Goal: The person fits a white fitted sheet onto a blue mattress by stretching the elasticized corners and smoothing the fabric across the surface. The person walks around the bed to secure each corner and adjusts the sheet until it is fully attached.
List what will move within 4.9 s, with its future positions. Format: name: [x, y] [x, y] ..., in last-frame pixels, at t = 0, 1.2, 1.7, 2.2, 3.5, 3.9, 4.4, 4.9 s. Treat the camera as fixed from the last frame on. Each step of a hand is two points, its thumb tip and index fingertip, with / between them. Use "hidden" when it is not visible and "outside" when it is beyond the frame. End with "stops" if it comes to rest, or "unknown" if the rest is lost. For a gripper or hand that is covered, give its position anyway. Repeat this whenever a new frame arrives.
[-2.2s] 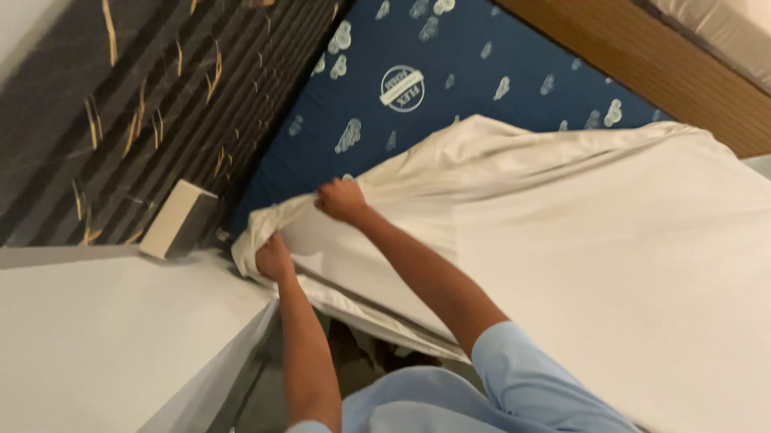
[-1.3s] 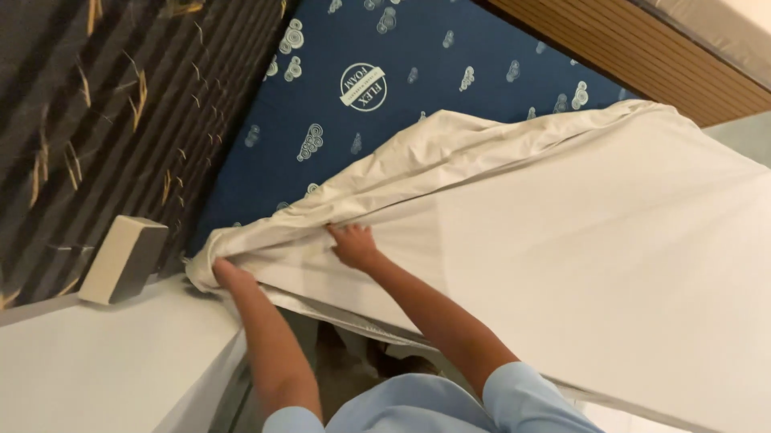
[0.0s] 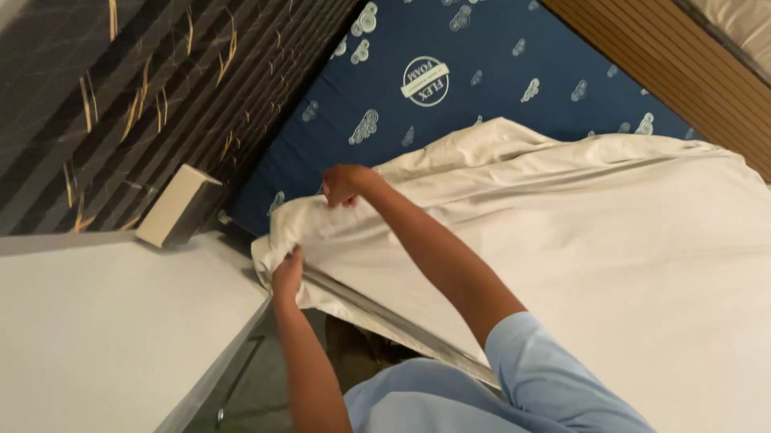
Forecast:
white fitted sheet: [578, 259] [569, 262] [582, 257] [587, 268] [621, 301] [627, 299] [600, 294] [606, 290]
left hand: [302, 244]/[292, 254] [296, 218]/[286, 204] [266, 210]/[263, 202] [214, 218]/[225, 220] [338, 278]/[338, 291] [421, 301]/[416, 296] [455, 370]/[468, 341] [460, 359]/[453, 359]
right hand: [331, 207]/[329, 197] [315, 127]/[315, 121] [311, 150]/[324, 123] [329, 223]/[310, 204] [405, 297]/[402, 277] [415, 332]/[422, 325] [544, 383]/[529, 396] [538, 399]/[524, 408]

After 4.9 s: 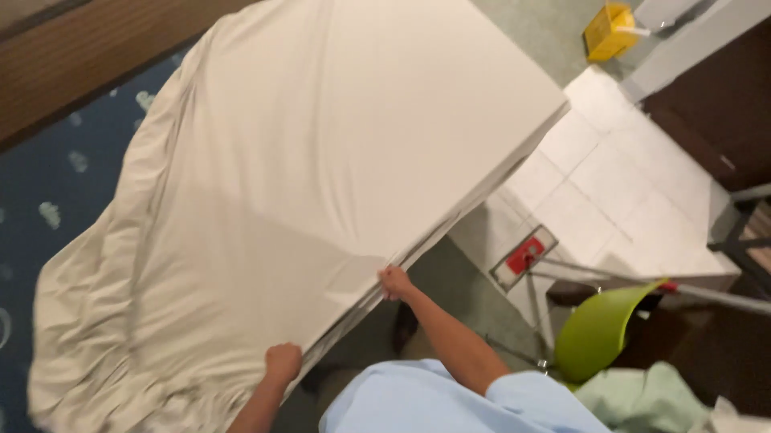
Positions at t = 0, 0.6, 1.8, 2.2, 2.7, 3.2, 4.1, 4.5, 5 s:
white fitted sheet: [283, 186] [306, 151] [394, 81] [397, 59] [418, 68] [434, 57] [431, 54] [414, 68] [426, 18]
left hand: [293, 352]/[297, 355] [411, 246]/[406, 248] [512, 176]/[503, 181] [531, 126]/[524, 120] [556, 127]/[556, 131] [547, 91]/[548, 94] [545, 99]/[548, 106] [554, 114]/[554, 126] outside
right hand: [379, 272]/[381, 289] [437, 204]/[440, 211] [534, 137]/[539, 145] [536, 109]/[543, 119] [549, 119]/[558, 123] [514, 93]/[519, 97] [540, 59]/[542, 63] outside/[513, 4] outside

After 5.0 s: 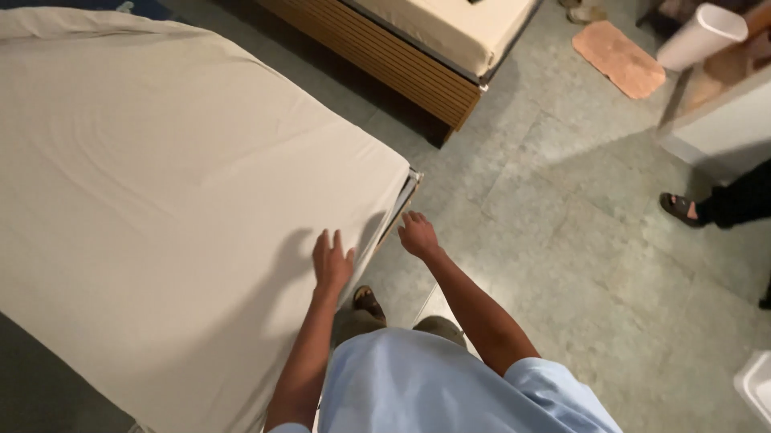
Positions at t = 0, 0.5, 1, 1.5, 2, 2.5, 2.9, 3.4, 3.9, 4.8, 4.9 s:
white fitted sheet: [163, 204] [172, 203] [214, 210] [217, 213] [194, 196] [188, 187] [183, 177] [183, 177] [152, 164] [137, 169] [134, 174]
left hand: [353, 249]/[337, 229] [379, 191]/[363, 174] [396, 175]/[399, 177] [402, 181]/[406, 184] [402, 173]/[397, 179] [387, 153]/[389, 167] [388, 106]/[384, 121] [298, 49]/[302, 60] [231, 35]/[235, 45] [135, 42]/[132, 49] [123, 40]/[133, 52]
right hand: [398, 226]/[402, 213] [389, 176]/[383, 158] [405, 178]/[400, 173] [412, 180]/[409, 178] [424, 192]/[420, 190] [419, 143]/[417, 140] [399, 102]/[403, 101] [308, 44]/[297, 47] [244, 30]/[229, 33] outside/[111, 6] outside/[105, 8]

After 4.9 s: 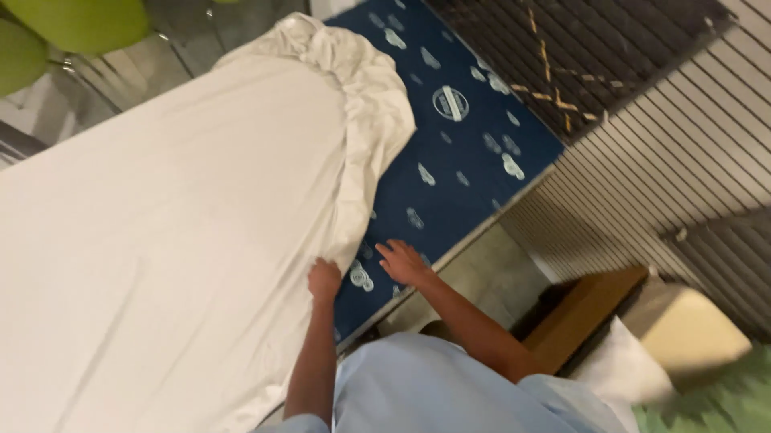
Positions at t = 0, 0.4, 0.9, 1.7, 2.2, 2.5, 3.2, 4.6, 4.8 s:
white fitted sheet: [169, 235] [184, 252] [209, 258] [203, 249] [229, 270] [219, 266] [226, 257] [258, 236] [259, 240]
left hand: [331, 255]/[323, 259] [391, 240]/[369, 237] [417, 227]/[418, 228] [363, 232]/[334, 214] [429, 261]/[421, 246] [408, 228]/[411, 228] [402, 191]/[400, 188] [485, 222]/[476, 205] [489, 216]/[477, 209]
right hand: [381, 261]/[375, 244] [377, 229]/[371, 220] [397, 221]/[398, 220] [459, 197]/[468, 195] [411, 214]/[403, 212] [399, 195]/[389, 178] [434, 168]/[428, 177] [508, 177]/[498, 177] [519, 143]/[510, 137]

